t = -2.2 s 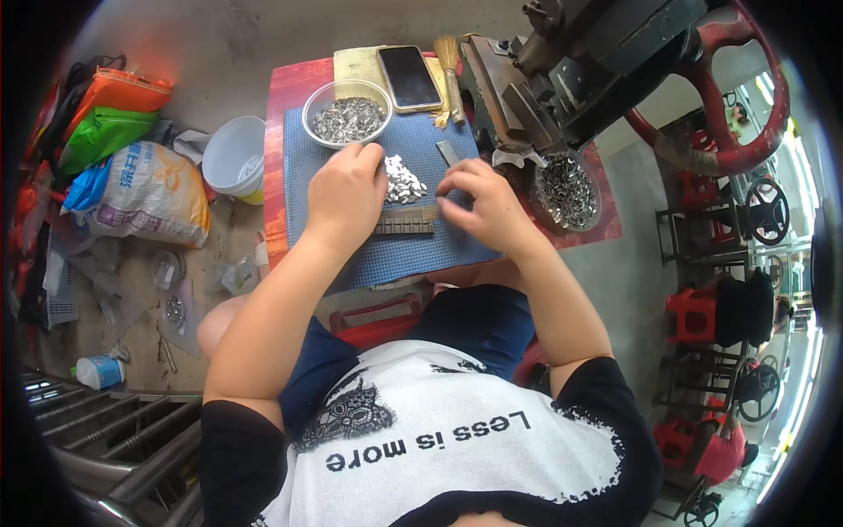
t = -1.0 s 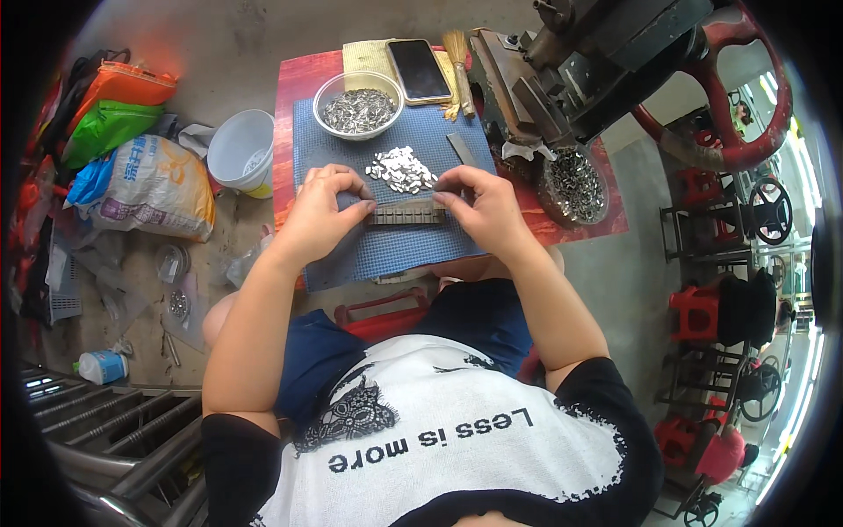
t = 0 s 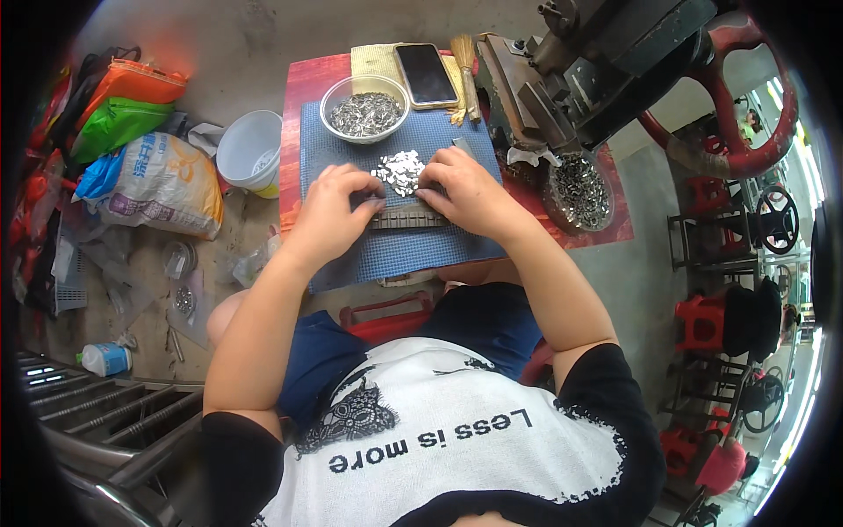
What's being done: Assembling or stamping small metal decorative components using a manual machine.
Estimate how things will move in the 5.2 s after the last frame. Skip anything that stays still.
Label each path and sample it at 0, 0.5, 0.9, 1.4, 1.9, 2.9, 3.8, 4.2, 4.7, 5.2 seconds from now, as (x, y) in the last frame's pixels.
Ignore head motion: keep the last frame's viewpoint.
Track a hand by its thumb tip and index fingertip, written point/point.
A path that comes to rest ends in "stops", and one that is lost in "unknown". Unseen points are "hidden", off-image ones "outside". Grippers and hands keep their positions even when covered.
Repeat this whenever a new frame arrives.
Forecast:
left hand: (377, 207)/(378, 196) (384, 204)/(382, 193) (379, 221)/(378, 213) (397, 196)/(400, 187) (392, 196)/(389, 185) (385, 233)/(379, 213) (388, 227)/(381, 208) (350, 138)/(345, 118) (372, 131)/(370, 115) (371, 120)/(372, 112)
right hand: (423, 195)/(425, 182) (425, 212)/(423, 200) (429, 219)/(429, 210) (435, 194)/(438, 187) (433, 195)/(429, 183) (421, 193)/(418, 178) (422, 206)/(424, 201) (434, 192)/(446, 183) (386, 69)/(397, 69) (372, 105)/(379, 102)

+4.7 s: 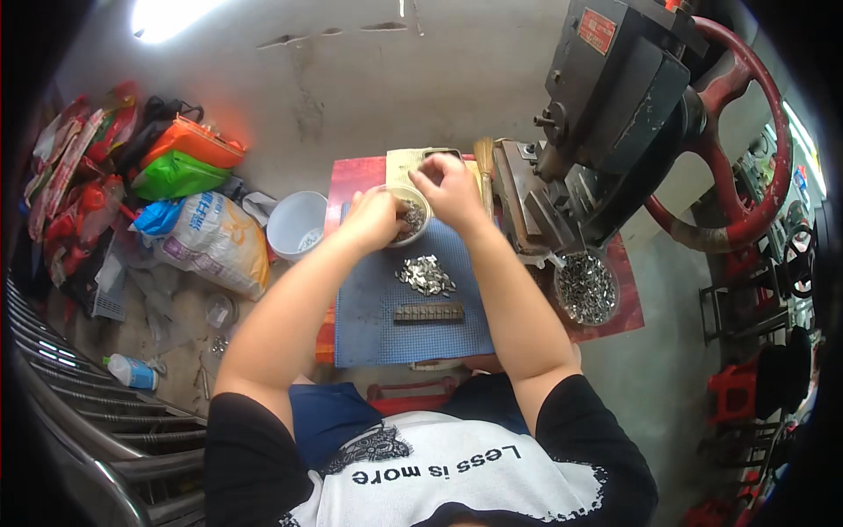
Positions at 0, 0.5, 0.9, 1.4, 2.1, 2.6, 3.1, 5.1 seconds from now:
left hand: (401, 232)/(401, 217) (400, 223)/(401, 215) (397, 219)/(401, 208) (395, 212)/(398, 203) (391, 214)/(384, 210) (393, 213)/(386, 209) (389, 239)/(379, 233) (407, 318)/(393, 307)
right hand: (411, 179)/(421, 178) (400, 210)/(407, 206) (398, 207)/(404, 206) (396, 202)/(402, 206) (394, 202)/(397, 203) (395, 203)/(395, 206) (397, 204)/(403, 207) (415, 305)/(421, 294)

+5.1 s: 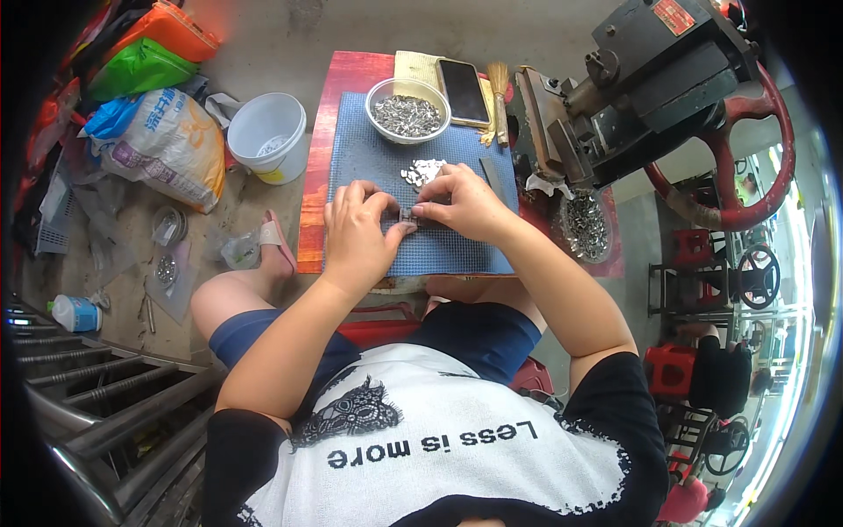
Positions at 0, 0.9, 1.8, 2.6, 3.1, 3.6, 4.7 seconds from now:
dark slotted metal jig bar: (419, 221) (429, 220) (435, 221) (437, 222) (436, 223) (431, 227) (571, 153)
flat grey metal cover strip: hidden hidden hidden (486, 155) (436, 214) (428, 220) (567, 149)
right hand: (415, 214)/(421, 203) (435, 216)/(440, 209) (460, 220)/(461, 212) (476, 151)/(482, 150) (457, 227)/(455, 208) (446, 236)/(445, 215) (584, 141)/(578, 143)

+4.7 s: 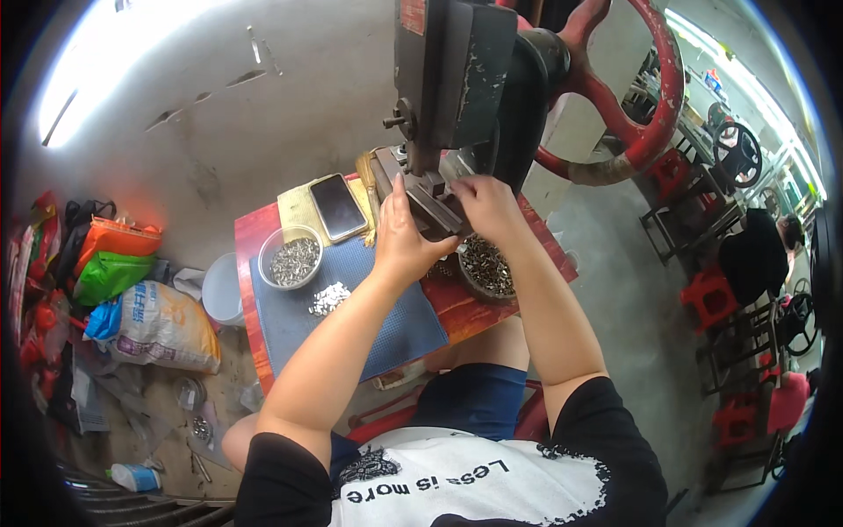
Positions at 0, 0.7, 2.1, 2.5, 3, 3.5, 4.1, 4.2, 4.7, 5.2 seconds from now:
dark slotted metal jig bar: (436, 211) (435, 210) (433, 208) (513, 249) (514, 230) (517, 222) (503, 224) (491, 221) (352, 331) (354, 332)
flat grey metal cover strip: (437, 206) (435, 204) (434, 203) (421, 232) (405, 270) (382, 279) stops
left hand: (453, 238)/(393, 173) (458, 235)/(386, 174) (456, 234)/(386, 168) (508, 279)/(491, 183) (427, 294)/(380, 220) (401, 303)/(373, 253) (314, 333)/(313, 325) (316, 336)/(316, 326) (289, 251)/(285, 246) (307, 308)/(306, 302)
right hand: (447, 188)/(450, 189) (619, 139)/(643, 138) (614, 142)/(632, 137) (526, 229)/(525, 238) (521, 223)/(514, 238) (522, 222)/(515, 231) (499, 238)/(508, 233) (492, 244)/(498, 239) (349, 336)/(349, 323) (319, 294)/(321, 286)

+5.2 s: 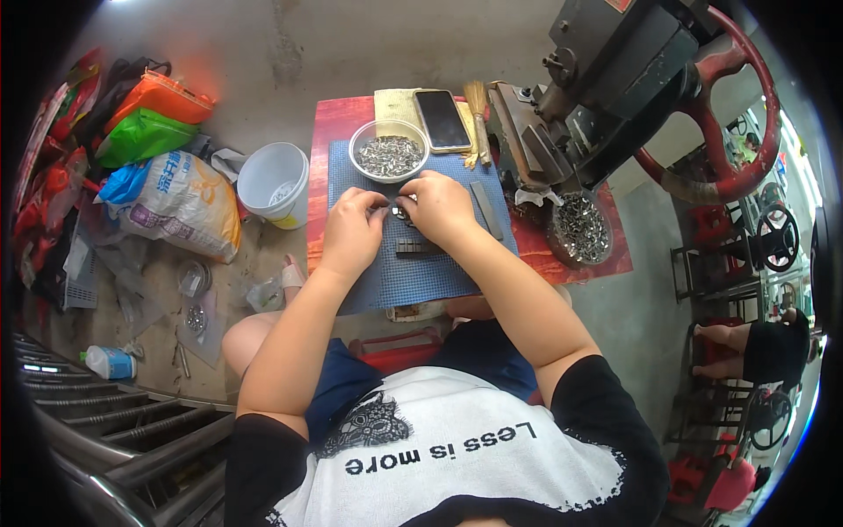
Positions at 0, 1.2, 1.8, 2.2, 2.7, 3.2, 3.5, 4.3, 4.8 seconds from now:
thin brownish metal strip: (424, 256) (424, 256) (424, 256) (437, 243) (432, 243) (426, 244) (430, 243) (430, 243) (419, 245)
left hand: (384, 210)/(384, 202) (414, 225)/(409, 215) (414, 230)/(415, 222) (409, 231)/(406, 223) (394, 251)/(390, 245) (393, 252)/(394, 244) (416, 230)/(419, 223) (402, 253)/(398, 246) (396, 258)/(390, 239)
right hand: (401, 199)/(404, 192) (449, 228)/(453, 221) (472, 231)/(472, 221) (462, 250)/(461, 241) (464, 227)/(464, 218) (450, 252)/(447, 242) (449, 250)/(445, 241) (442, 226)/(441, 215) (435, 239)/(438, 230)

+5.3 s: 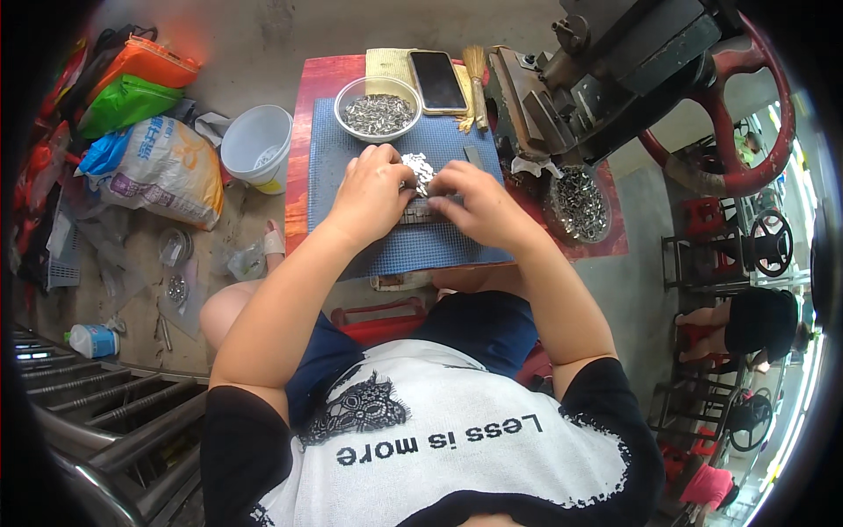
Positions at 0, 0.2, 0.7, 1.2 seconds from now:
left hand: (407, 190)/(409, 182) (400, 187)/(400, 176) (398, 212)/(396, 204) (391, 216)/(391, 205)
right hand: (433, 207)/(434, 196) (435, 193)/(437, 181) (425, 203)/(425, 190) (420, 225)/(406, 207)

